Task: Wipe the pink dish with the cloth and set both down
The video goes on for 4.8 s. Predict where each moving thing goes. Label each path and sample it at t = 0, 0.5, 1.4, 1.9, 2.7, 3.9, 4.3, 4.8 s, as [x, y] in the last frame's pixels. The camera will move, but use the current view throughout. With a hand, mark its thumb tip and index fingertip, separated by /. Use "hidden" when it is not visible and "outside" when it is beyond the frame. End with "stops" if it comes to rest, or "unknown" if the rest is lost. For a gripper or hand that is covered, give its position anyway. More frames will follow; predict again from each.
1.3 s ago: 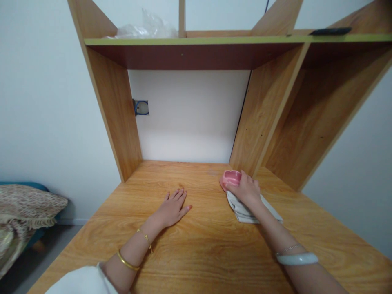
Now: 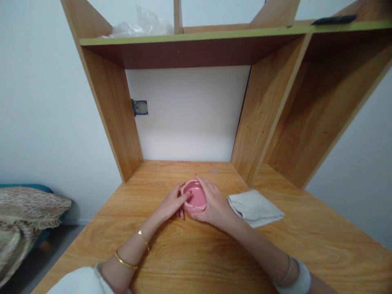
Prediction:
pink faceted dish: [195, 198] [170, 183] [153, 179] stops
light grey folded cloth: [255, 208] [255, 208] [255, 208] [250, 208] [197, 207] [143, 203] stops
left hand: [190, 191]/[188, 185] [160, 180]/[163, 182] [145, 177]/[147, 180] [146, 177]/[149, 182] [187, 200]/[183, 199] unknown
right hand: [191, 211]/[197, 175] [194, 209]/[202, 176] [240, 179]/[236, 175] [257, 198]/[250, 191] [211, 204]/[208, 186] [206, 202]/[200, 190] [203, 202]/[203, 188] [200, 207]/[202, 193]

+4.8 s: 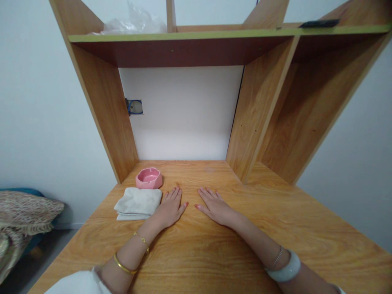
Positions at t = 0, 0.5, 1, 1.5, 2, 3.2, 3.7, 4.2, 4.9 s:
light grey folded cloth: [138, 203] [138, 203] [138, 203] [138, 203] [138, 203] [138, 203] [138, 203] [138, 203] [146, 207]

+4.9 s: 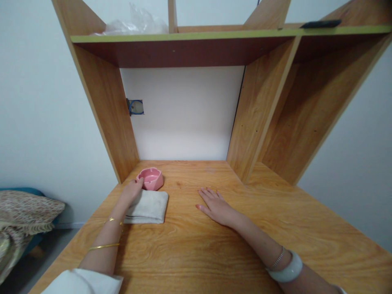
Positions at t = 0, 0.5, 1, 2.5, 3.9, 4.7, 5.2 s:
pink faceted dish: [150, 179] [156, 179] hidden [187, 194] [199, 200] [196, 187] [197, 191]
light grey folded cloth: [147, 207] [155, 207] [175, 217] [215, 198] [213, 201] stops
right hand: [196, 206]/[199, 192] [191, 210]/[190, 194] [181, 231]/[182, 204] [218, 194]/[217, 194] [208, 193]/[208, 176] [204, 188]/[205, 179] unknown

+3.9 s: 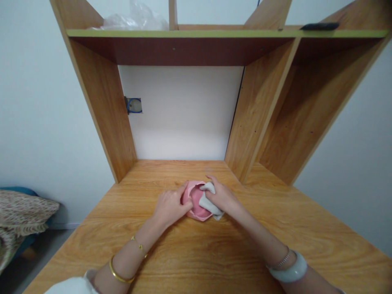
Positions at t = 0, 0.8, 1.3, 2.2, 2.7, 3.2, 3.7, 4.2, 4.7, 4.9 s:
pink faceted dish: [197, 200] [195, 187] [196, 191] [197, 186] [197, 188] [196, 198] [197, 202] [195, 201] [195, 206] [196, 200]
light grey folded cloth: [212, 201] [209, 202] [209, 202] [210, 204] [210, 205] [210, 205] [209, 208] [210, 208] [212, 211] [213, 210]
left hand: [189, 199]/[188, 184] [203, 202]/[192, 185] [201, 207]/[186, 178] [202, 202]/[181, 174] [199, 202]/[185, 173] [196, 209]/[189, 178] [198, 210]/[191, 181] [196, 207]/[188, 181] [195, 214]/[191, 185] [196, 207]/[188, 179]

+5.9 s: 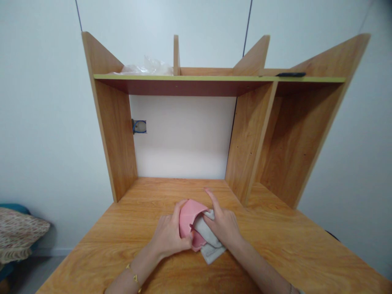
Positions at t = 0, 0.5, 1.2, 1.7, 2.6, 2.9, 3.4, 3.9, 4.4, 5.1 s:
pink faceted dish: [194, 223] [194, 212] [192, 221] [193, 222] [186, 215] [177, 205] [174, 202] [193, 213] [225, 200] [230, 202]
light grey folded cloth: [209, 236] [207, 236] [209, 240] [208, 242] [208, 236] [208, 238] [189, 255] [193, 262] stops
left hand: [193, 233]/[187, 202] [195, 223]/[179, 194] [192, 230]/[186, 200] [189, 219]/[181, 195] [184, 209]/[183, 205] [170, 200]/[171, 211] [167, 200]/[170, 206] [190, 215]/[183, 199] [187, 214]/[187, 223] [194, 234]/[192, 238]
right hand: [205, 214]/[207, 190] [208, 209]/[210, 191] [204, 210]/[212, 188] [205, 215]/[203, 195] [205, 205]/[212, 190] [214, 203]/[212, 203] [198, 217]/[198, 213] [202, 214]/[202, 204] [236, 199]/[233, 192] [239, 198]/[236, 197]

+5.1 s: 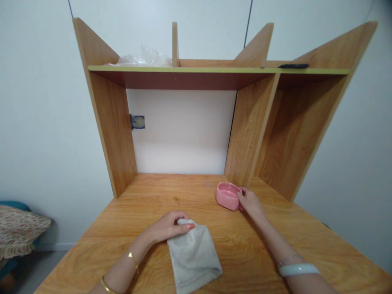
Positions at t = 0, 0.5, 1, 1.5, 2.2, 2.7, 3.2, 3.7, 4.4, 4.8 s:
light grey folded cloth: [194, 255] [194, 253] [201, 255] [212, 254] [214, 254] [216, 253] [230, 237] [242, 223] stops
left hand: [195, 227]/[192, 231] [196, 216]/[189, 226] [197, 228]/[188, 233] [199, 232]/[192, 235] [198, 243]/[192, 239] [196, 243]/[193, 235] [191, 226]/[191, 221] [180, 218]/[185, 215] [186, 224]/[182, 210] unknown
right hand: [238, 192]/[235, 191] [209, 196]/[203, 196] [203, 233]/[199, 232] [211, 229]/[216, 233] [219, 239]/[220, 231] [226, 241]/[221, 225] unknown

